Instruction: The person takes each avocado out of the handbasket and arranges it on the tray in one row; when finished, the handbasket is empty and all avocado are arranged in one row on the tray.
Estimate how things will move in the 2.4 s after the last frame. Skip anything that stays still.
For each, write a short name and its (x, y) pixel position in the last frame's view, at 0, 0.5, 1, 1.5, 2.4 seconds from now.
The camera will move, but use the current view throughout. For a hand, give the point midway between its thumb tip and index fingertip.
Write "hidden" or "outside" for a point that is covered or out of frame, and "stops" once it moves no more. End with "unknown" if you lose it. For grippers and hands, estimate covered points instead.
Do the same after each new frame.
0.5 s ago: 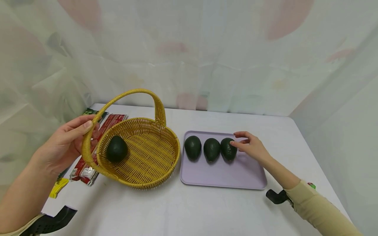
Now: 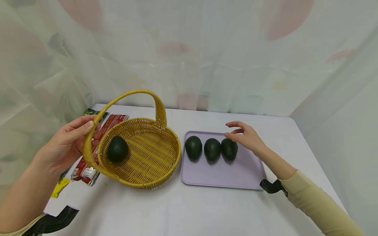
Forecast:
right hand: (222, 130) (206, 128) (189, 126) (171, 126) (141, 131)

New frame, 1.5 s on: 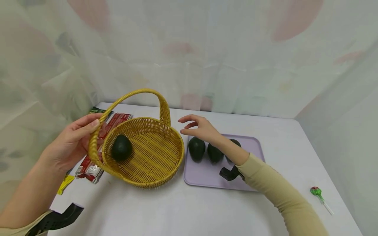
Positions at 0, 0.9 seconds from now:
right hand: (175, 126) (145, 131)

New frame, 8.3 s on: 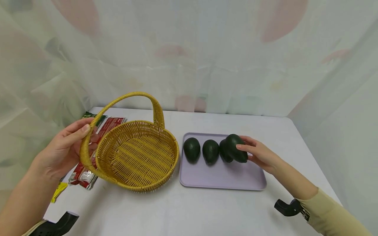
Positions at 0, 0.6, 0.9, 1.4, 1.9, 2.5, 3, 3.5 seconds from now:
dark green avocado: (236, 148) (246, 150) stops
right hand: (233, 142) (246, 144) (247, 146) (246, 146) (244, 147) (244, 147) stops

